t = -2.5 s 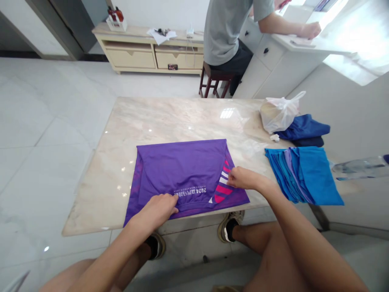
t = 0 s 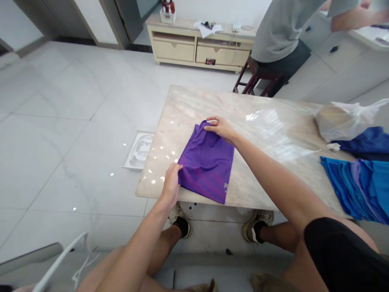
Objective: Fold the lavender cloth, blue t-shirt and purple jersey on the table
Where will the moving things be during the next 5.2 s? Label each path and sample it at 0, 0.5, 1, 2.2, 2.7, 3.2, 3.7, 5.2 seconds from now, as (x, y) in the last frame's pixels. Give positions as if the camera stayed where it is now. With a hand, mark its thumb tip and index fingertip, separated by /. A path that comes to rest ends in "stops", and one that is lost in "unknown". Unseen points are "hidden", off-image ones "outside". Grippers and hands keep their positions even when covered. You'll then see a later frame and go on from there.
purple jersey: (207, 162) (206, 163) (205, 161) (207, 160) (204, 163) (205, 163) (204, 160) (225, 169)
left hand: (184, 167)/(180, 168) (183, 171)/(182, 166) (172, 171)/(169, 177) (196, 161)/(195, 149) (196, 183)/(194, 166) (185, 173)/(183, 169) (223, 177)/(221, 173) (215, 162)/(216, 160)
right hand: (202, 128)/(206, 121) (199, 125)/(200, 127) (220, 124)/(221, 126) (209, 164)/(211, 150) (192, 150)/(190, 138) (210, 149)/(207, 138) (241, 158)/(237, 161) (240, 165)/(248, 172)

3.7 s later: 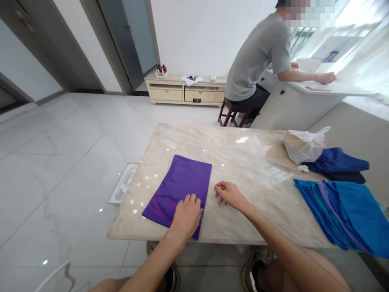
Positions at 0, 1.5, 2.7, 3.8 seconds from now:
purple jersey: (181, 191) (204, 200) (210, 196) (211, 181)
left hand: (199, 209)/(198, 205) (194, 193)/(195, 191) (200, 183)/(192, 194) (200, 170)/(194, 170)
right hand: (218, 187)/(215, 190) (218, 194)/(225, 202) (226, 189)/(232, 197) (234, 172)/(230, 173)

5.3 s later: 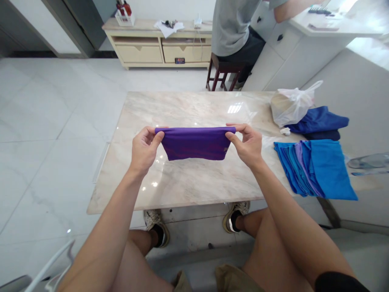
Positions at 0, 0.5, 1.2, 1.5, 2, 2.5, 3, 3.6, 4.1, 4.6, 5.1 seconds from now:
purple jersey: (195, 143) (194, 164) (193, 168) (188, 164) (186, 166) (186, 165) (193, 164) (194, 162) (195, 161) (193, 164) (189, 163)
left hand: (165, 131)/(159, 137) (174, 145)/(167, 150) (174, 172)/(168, 178) (168, 163)/(165, 167) (160, 161)/(161, 160) (180, 166)/(181, 153) (167, 173)/(168, 175) (171, 183)/(174, 185) (174, 186)/(173, 188) (177, 181)/(170, 190) (169, 175)/(165, 175)
right hand: (225, 132)/(230, 134) (212, 143)/(219, 147) (209, 166)/(218, 174) (205, 167)/(214, 172) (206, 171)/(216, 177) (186, 173)/(181, 160) (185, 175)/(182, 169) (177, 182)/(178, 184) (180, 177)/(181, 179) (181, 193)/(178, 191) (212, 168)/(218, 173)

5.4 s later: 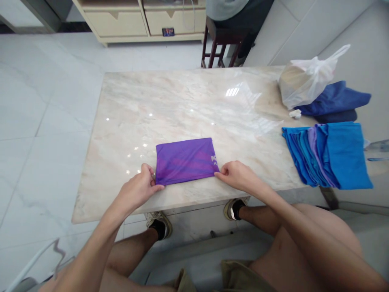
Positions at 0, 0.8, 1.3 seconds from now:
purple jersey: (186, 161) (187, 161) (188, 171)
left hand: (163, 182)/(151, 174) (174, 159)/(169, 143) (149, 148)/(149, 141)
right hand: (216, 171)/(224, 179) (196, 159)/(194, 142) (212, 152)/(218, 161)

